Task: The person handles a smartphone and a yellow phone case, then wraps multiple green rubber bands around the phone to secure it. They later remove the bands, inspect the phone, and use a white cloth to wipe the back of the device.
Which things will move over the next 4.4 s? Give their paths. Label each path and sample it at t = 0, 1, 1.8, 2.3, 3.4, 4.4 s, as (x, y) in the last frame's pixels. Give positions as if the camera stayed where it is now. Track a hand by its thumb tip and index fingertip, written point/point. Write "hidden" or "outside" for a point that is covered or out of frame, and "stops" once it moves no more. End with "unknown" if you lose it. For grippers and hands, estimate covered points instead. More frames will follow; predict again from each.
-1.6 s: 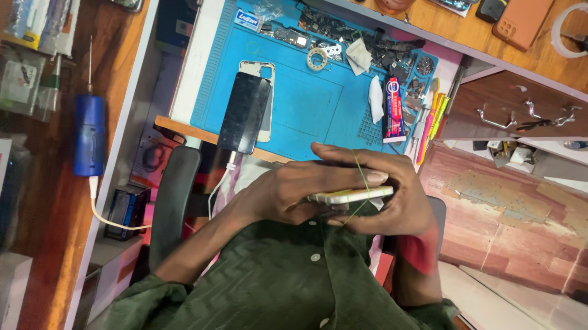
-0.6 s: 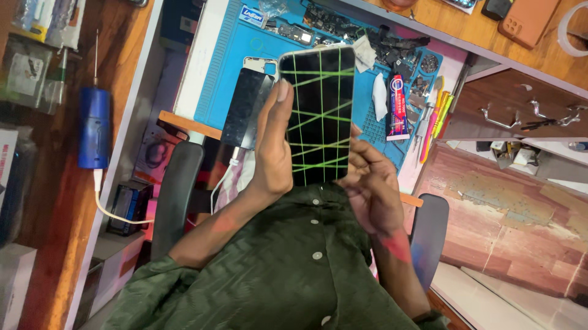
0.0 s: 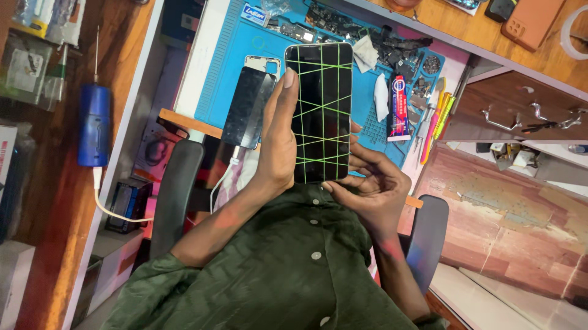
yellow phone with green rubber bands: (319, 113) (321, 96) (315, 94) (308, 92) (315, 97) (316, 92)
left hand: (284, 73)/(336, 88) (290, 97)/(307, 69) (288, 106)/(308, 72) (272, 93)/(297, 71) (295, 98)/(290, 95) (293, 95)/(293, 59)
right hand: (331, 182)/(350, 145) (315, 161)/(348, 114) (312, 155)/(355, 104) (309, 157)/(356, 100) (323, 173)/(368, 136) (323, 169)/(375, 113)

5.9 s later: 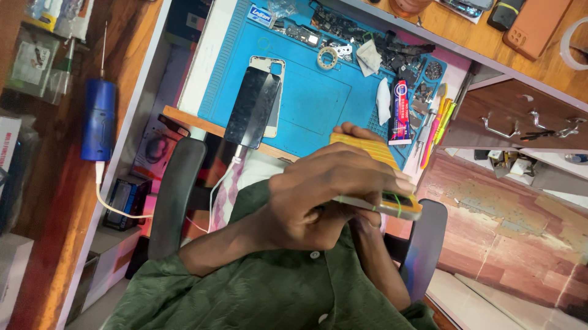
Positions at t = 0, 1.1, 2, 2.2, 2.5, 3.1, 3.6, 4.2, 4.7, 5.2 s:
yellow phone with green rubber bands: (375, 174) (322, 136) (337, 148) (337, 150) (337, 149) (336, 141) (369, 134) (375, 146) (384, 158) (363, 152)
left hand: (360, 199)/(390, 181) (330, 197)/(353, 175) (333, 207)/(349, 217) (352, 216)/(371, 212) (365, 209)/(374, 199) (355, 209)/(371, 205) (353, 230)/(363, 220) (366, 141)/(371, 116) (352, 155)/(381, 142) (347, 144)/(354, 128)
right hand: (368, 167)/(365, 123) (363, 182)/(394, 172) (394, 207)/(429, 187) (397, 208)/(412, 192) (393, 204)/(402, 183) (409, 185)/(417, 136) (386, 164)/(387, 120) (392, 166)/(397, 139) (404, 167)/(401, 146) (415, 159)/(389, 143)

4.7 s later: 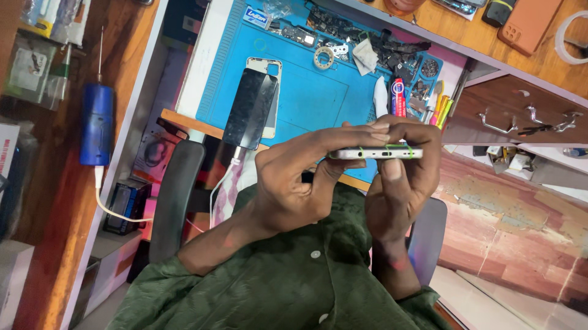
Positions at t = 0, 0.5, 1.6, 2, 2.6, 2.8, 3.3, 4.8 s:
yellow phone with green rubber bands: (375, 153) (354, 147) (346, 153) (348, 159) (346, 159) (346, 158) (344, 159) (341, 172)
left hand: (343, 151)/(370, 137) (337, 139)/(344, 124) (333, 134)/(339, 112) (337, 135)/(345, 112) (336, 138)/(345, 116) (336, 139)/(343, 117) (337, 139)/(348, 118) (321, 112)/(343, 114)
right hand: (395, 160)/(392, 141) (405, 152)/(380, 138) (390, 132)/(382, 114) (395, 137)/(383, 119) (398, 139)/(381, 122) (394, 135)/(381, 124) (398, 125)/(374, 117) (386, 140)/(377, 113)

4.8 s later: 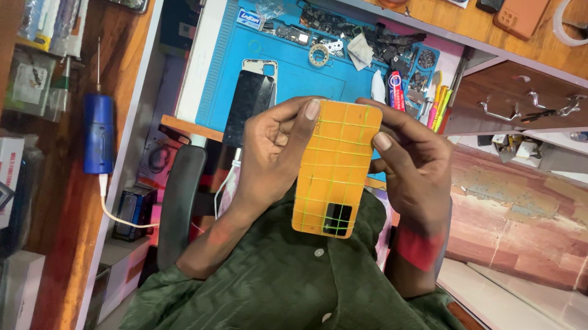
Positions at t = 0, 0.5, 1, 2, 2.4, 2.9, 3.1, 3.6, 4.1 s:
yellow phone with green rubber bands: (336, 168) (336, 165) (332, 160) (335, 165) (350, 161) (361, 163) (362, 161) (353, 147) (351, 141)
left hand: (312, 109)/(335, 110) (316, 116)/(337, 111) (321, 120)/(338, 117) (330, 118)/(335, 121) (332, 140)/(343, 104) (345, 160)/(351, 101) (340, 157)/(346, 98) (321, 142)/(322, 88) (351, 168)/(325, 76)
right hand: (379, 135)/(370, 108) (390, 128)/(372, 112) (386, 126)/(368, 115) (384, 122)/(367, 117) (404, 112)/(384, 114) (412, 109)/(389, 111) (416, 113)/(391, 103) (396, 159)/(386, 129) (387, 147)/(373, 123)

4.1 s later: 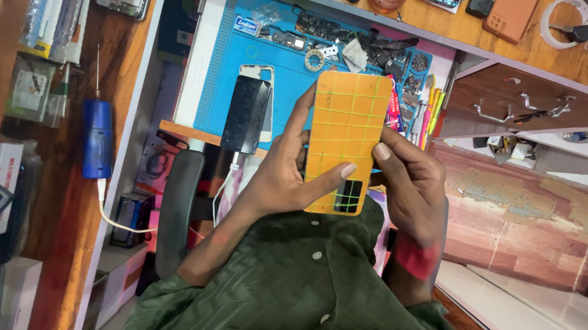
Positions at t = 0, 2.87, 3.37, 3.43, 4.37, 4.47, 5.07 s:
black smartphone: (245, 115) (242, 109) (242, 106) (245, 106) (306, 106) stops
white charging cable: (221, 187) (221, 187) (217, 184) (216, 183) (266, 191) (266, 189) (267, 183)
left hand: (348, 169)/(321, 80) (257, 135)/(212, 86) (257, 131)/(220, 85) (259, 130)/(235, 87) (319, 155)/(296, 76) (319, 156)/(293, 74) (326, 157)/(294, 73)

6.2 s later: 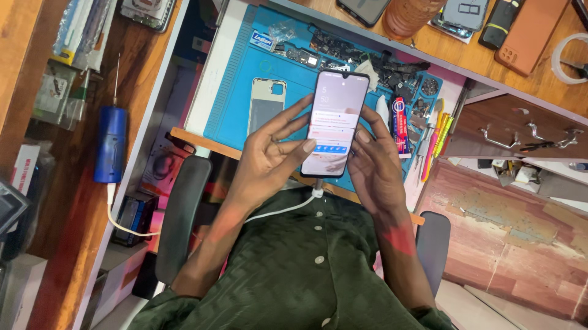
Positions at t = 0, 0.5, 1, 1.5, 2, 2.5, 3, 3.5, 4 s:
black smartphone: (334, 124) (339, 126) (340, 121) (359, 108) (355, 109) (361, 106) (359, 106) (358, 113) (382, 119)
white charging cable: (287, 210) (297, 218) (296, 217) (324, 169) (302, 178) (312, 180) (311, 181) (311, 184) (318, 199)
left hand: (313, 145)/(308, 100) (314, 139)/(313, 104) (307, 138)/(307, 108) (334, 172)/(330, 171) (332, 172)/(328, 168) (336, 169)/(332, 166) (336, 166)/(330, 161) (334, 170)/(330, 166) (336, 192)/(332, 191)
right hand: (362, 136)/(354, 106) (365, 138)/(358, 102) (385, 129)/(353, 97) (392, 123)/(370, 81) (360, 114)/(365, 90) (408, 113)/(366, 81) (413, 112)/(366, 81) (413, 119)/(365, 89) (449, 126)/(411, 92)

